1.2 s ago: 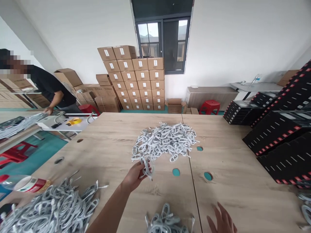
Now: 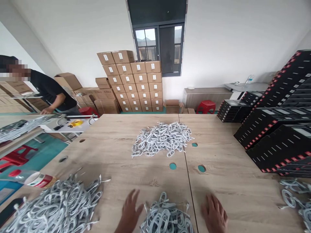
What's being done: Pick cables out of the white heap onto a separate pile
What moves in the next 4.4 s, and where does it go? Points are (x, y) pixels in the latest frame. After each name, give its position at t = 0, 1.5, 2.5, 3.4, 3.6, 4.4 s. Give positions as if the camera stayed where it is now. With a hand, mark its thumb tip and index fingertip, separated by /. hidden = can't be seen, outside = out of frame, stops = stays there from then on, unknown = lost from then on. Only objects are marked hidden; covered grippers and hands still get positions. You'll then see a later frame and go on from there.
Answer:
coiled white cable: hidden hidden (172, 144) (175, 193) hidden hidden
left hand: (140, 203)/(137, 192) (140, 197)/(125, 194) (141, 197)/(126, 194) (140, 194)/(126, 192) (140, 193)/(125, 191) (138, 193)/(125, 193)
right hand: (205, 202)/(205, 194) (173, 147)/(174, 149) (171, 149)/(169, 144) (175, 195)/(174, 191) unknown

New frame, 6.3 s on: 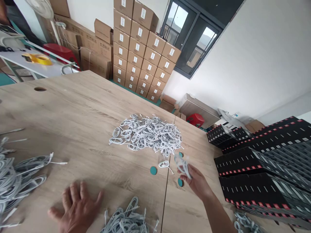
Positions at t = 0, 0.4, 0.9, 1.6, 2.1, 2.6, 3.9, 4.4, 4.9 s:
coiled white cable: hidden hidden (174, 145) (147, 214) (154, 204) (154, 204) (154, 204) hidden hidden
coiled white cable: hidden hidden hidden hidden (169, 146) (176, 174) (138, 195) stops
left hand: (98, 188)/(83, 181) (98, 188)/(83, 182) (97, 190)/(80, 185) (98, 188)/(81, 183) (96, 192)/(80, 186) (98, 188)/(83, 183) (99, 188)/(83, 183) (98, 189)/(81, 184) (98, 189)/(80, 185)
right hand: (187, 166)/(180, 166) (162, 179)/(160, 168) (173, 147)/(173, 141) (156, 224)/(149, 206) (169, 146)/(168, 146) (176, 170)/(172, 171) (164, 190)/(161, 182) (163, 165)/(162, 162) (174, 148)/(173, 147)

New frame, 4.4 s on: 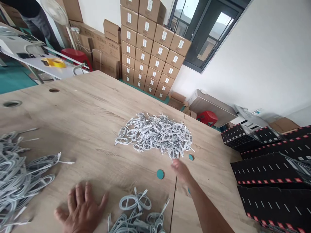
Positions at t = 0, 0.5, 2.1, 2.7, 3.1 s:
coiled white cable: hidden (185, 148) (155, 203) stops
coiled white cable: hidden hidden (187, 150) (181, 195) hidden
right hand: (171, 168)/(169, 164) (182, 149)/(182, 148) (183, 153)/(189, 149) (178, 192)/(180, 192) (182, 148)/(187, 142)

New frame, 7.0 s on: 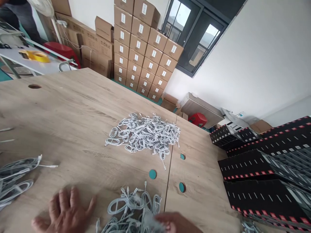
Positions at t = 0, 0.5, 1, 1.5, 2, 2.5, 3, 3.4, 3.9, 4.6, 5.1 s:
coiled white cable: hidden (167, 149) (181, 158) hidden hidden hidden hidden hidden hidden hidden hidden
coiled white cable: hidden hidden hidden (167, 152) (152, 231) hidden hidden hidden hidden hidden hidden
coiled white cable: hidden hidden hidden hidden hidden hidden (164, 150) (163, 149) (176, 176) hidden hidden

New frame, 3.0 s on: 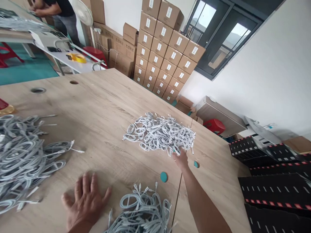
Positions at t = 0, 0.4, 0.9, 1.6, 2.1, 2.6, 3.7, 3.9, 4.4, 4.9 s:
coiled white cable: (176, 151) (176, 150) (189, 181) hidden hidden hidden hidden hidden hidden hidden
coiled white cable: hidden hidden hidden (196, 156) (200, 153) (160, 211) hidden hidden hidden hidden
coiled white cable: hidden hidden hidden hidden hidden hidden hidden (186, 148) (164, 220) hidden
right hand: (172, 150)/(179, 145) (176, 154)/(177, 149) (188, 182)/(185, 175) (190, 156)/(189, 154) (195, 153)/(198, 155) (157, 210)/(157, 195) unknown

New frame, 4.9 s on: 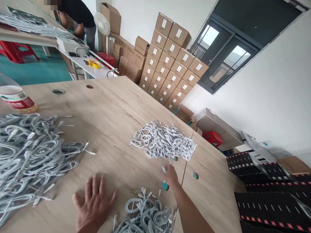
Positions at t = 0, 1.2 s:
right hand: (165, 174)/(165, 170) (147, 220)/(146, 208)

